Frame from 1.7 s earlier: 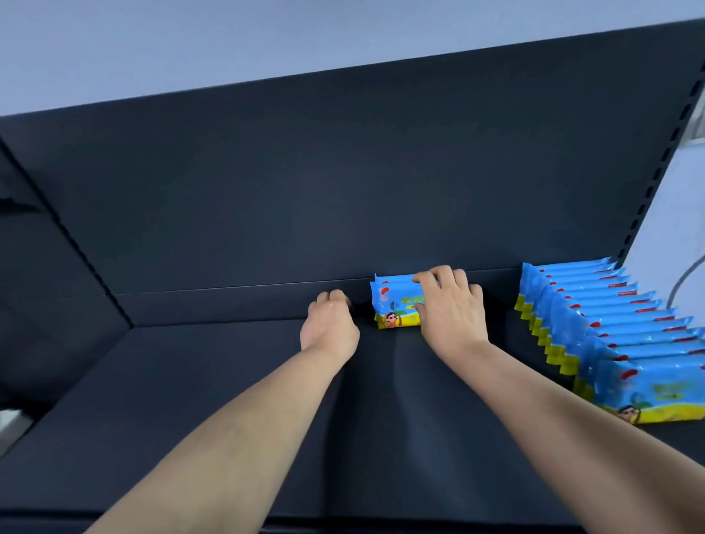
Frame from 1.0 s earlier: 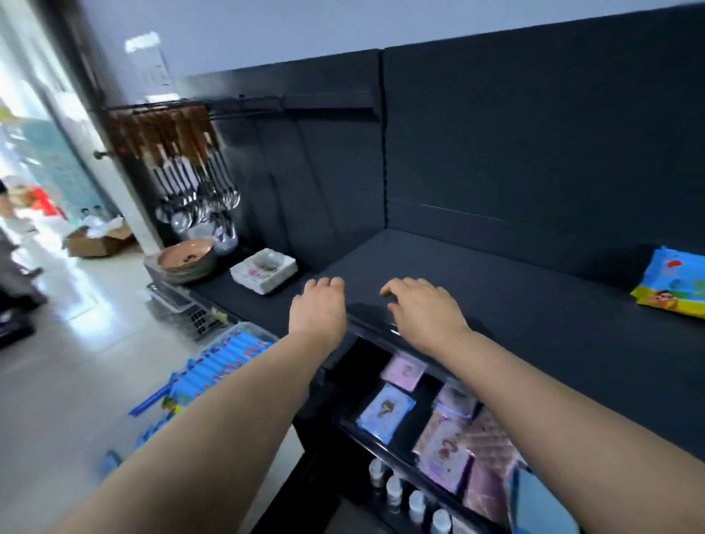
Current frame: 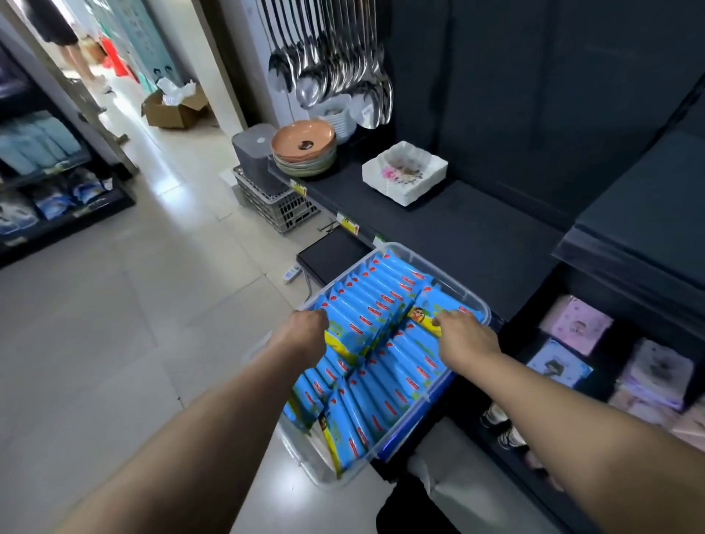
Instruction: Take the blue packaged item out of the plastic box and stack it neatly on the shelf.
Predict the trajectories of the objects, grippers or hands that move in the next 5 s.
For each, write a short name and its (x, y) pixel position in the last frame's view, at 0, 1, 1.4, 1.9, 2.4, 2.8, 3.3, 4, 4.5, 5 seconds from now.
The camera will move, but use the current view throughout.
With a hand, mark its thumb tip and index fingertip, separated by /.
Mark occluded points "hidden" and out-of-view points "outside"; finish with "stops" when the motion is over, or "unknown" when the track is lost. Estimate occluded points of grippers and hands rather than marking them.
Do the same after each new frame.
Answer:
blue and yellow wipes pack: (339, 339) (347, 332) (341, 332) (398, 292) (631, 410) outside outside outside outside outside
blue and yellow wipes pack: (436, 309) (437, 310) (416, 337) (471, 346) outside hidden hidden outside outside outside
left hand: (311, 329)/(322, 320) (333, 307)/(348, 302) (325, 309)/(332, 304) (382, 282)/(385, 268) (638, 393)/(648, 373) outside outside outside outside outside
right hand: (450, 337)/(438, 321) (450, 314)/(457, 303) (443, 343)/(430, 320) (490, 368)/(493, 340) outside unknown

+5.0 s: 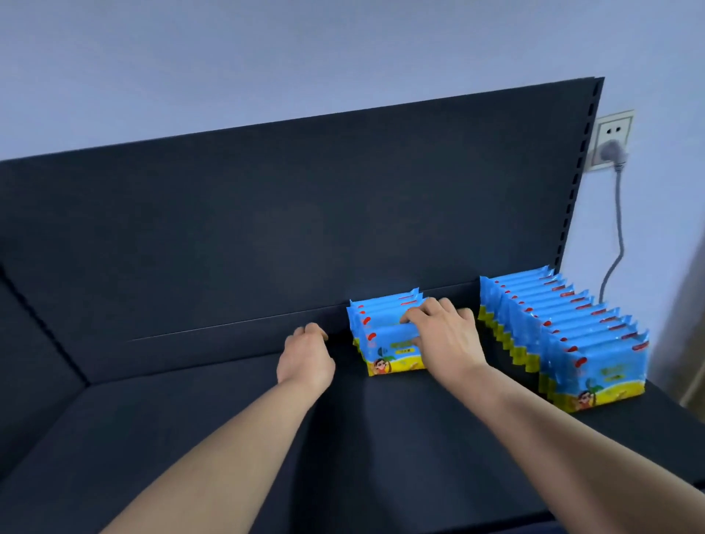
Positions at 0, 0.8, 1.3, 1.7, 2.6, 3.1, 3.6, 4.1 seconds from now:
blue and yellow wipes pack: (401, 347) (396, 332) stops
left hand: (314, 352)/(321, 333) (272, 403)/(289, 382) outside unknown
right hand: (419, 337)/(401, 311) (376, 364)/(353, 350) outside outside outside outside outside outside

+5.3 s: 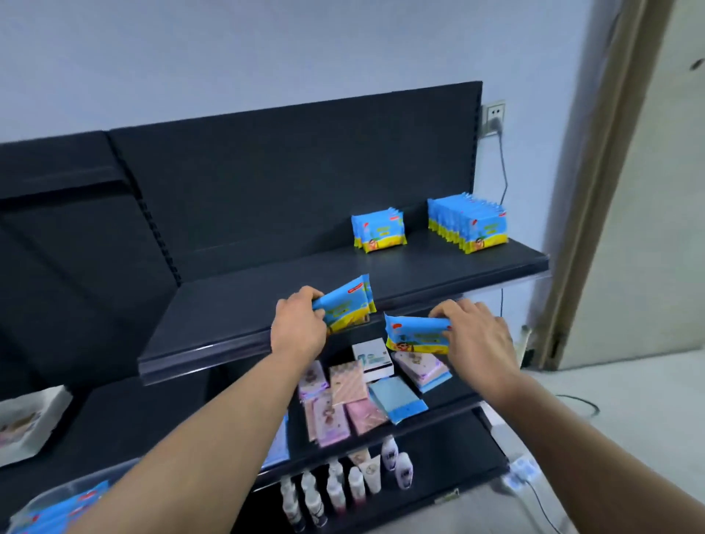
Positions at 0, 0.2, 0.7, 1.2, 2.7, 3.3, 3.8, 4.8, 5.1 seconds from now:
blue and yellow wipes packs: (345, 305) (368, 274) (384, 239) (391, 226) (390, 216) hidden hidden hidden hidden
blue and yellow wipes pack: (420, 334) (440, 303) (425, 251) (417, 244) (382, 235) stops
left hand: (316, 306)/(319, 295) (337, 274)/(341, 264) (362, 240)/(366, 233) (376, 226)/(375, 219) (336, 265)/(339, 259) (196, 418)/(199, 398) outside outside outside
right hand: (449, 336)/(432, 314) (467, 303)/(452, 282) (449, 249)/(436, 235) (434, 236)/(424, 228) (385, 240)/(375, 236) (264, 338)/(250, 337) outside outside outside

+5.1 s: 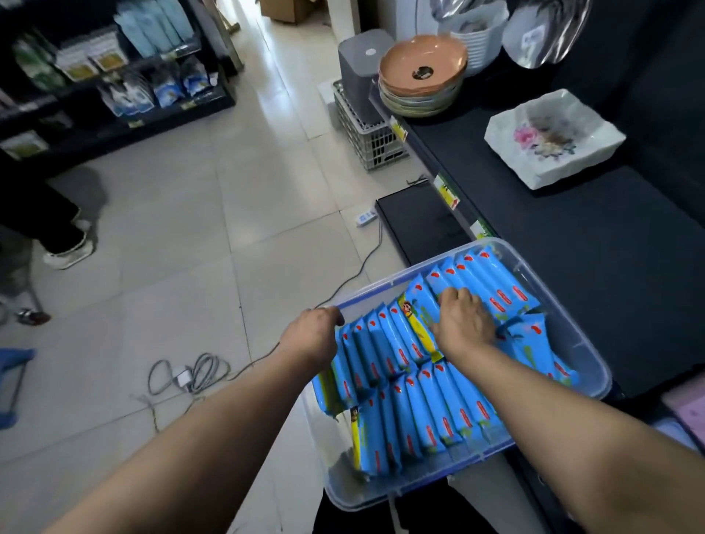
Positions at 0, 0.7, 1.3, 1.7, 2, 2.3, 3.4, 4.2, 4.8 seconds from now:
blue and yellow wipes pack: (334, 374) (333, 376) (351, 383) (474, 409) outside hidden hidden hidden hidden
blue and yellow wipes pack: (427, 315) (415, 344) (447, 392) outside outside hidden hidden hidden hidden
left hand: (322, 333)/(340, 317) (310, 363)/(329, 354) (346, 358)/(361, 348) (465, 385)/(484, 364) outside unknown
right hand: (437, 314)/(447, 296) (422, 354)/(437, 340) (454, 423)/(472, 405) outside outside unknown

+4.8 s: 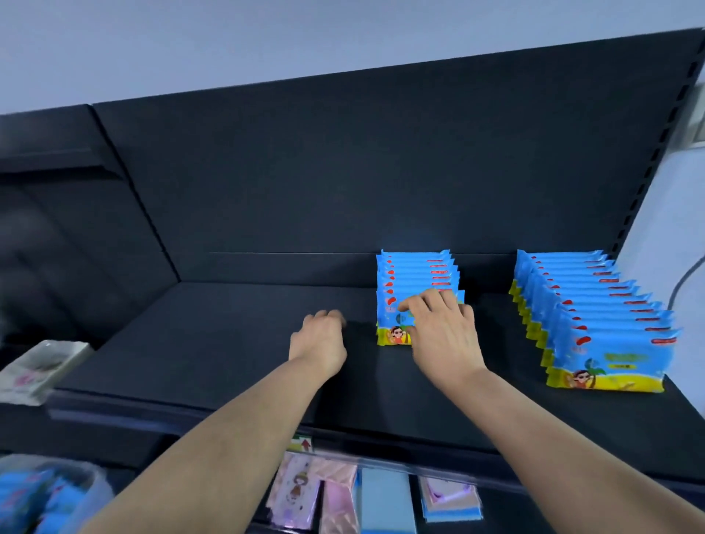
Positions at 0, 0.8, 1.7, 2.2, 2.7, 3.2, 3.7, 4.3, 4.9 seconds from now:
blue and yellow wipes pack: hidden hidden hidden hidden outside outside outside outside (227, 454)
left hand: (330, 336)/(340, 320) outside outside outside outside outside outside outside (176, 449)/(192, 422)
right hand: (416, 333)/(405, 309) (8, 533)/outside outside outside outside outside outside outside outside

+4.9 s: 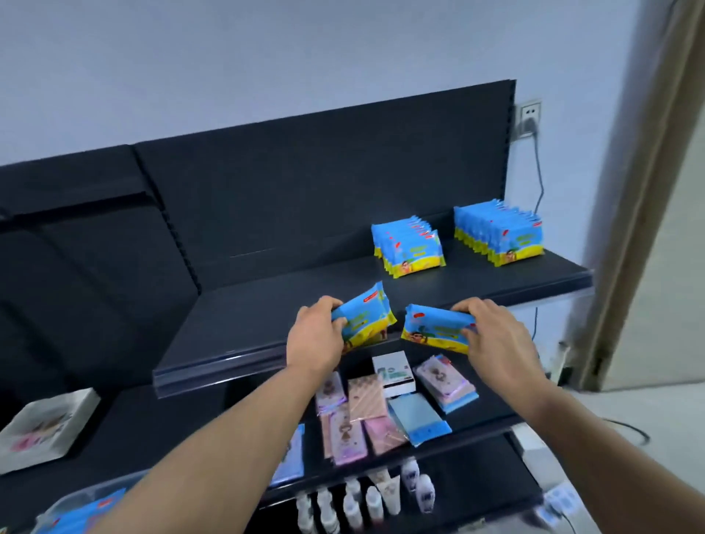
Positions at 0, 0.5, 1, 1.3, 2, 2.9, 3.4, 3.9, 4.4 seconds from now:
blue and yellow wipes pack: (363, 315) (420, 269) (422, 255) (421, 249) (413, 241) hidden hidden hidden hidden
blue and yellow wipes pack: (438, 328) (479, 276) (449, 256) (437, 258) (421, 258) (427, 258) (427, 258) (427, 258) hidden
left hand: (341, 313)/(340, 301) (405, 264)/(405, 255) (413, 244)/(410, 238) (413, 241)/(407, 230) (371, 288)/(367, 273) (371, 283)/(371, 268) (378, 281)/(376, 277) (301, 337)/(301, 318) outside
right hand: (466, 329)/(454, 311) (504, 280)/(493, 265) (466, 256)/(455, 247) (447, 254)/(438, 243) (434, 279)/(426, 244) (438, 278)/(426, 241) (423, 287)/(418, 274) (345, 316)/(333, 301) (190, 485)/(165, 479)

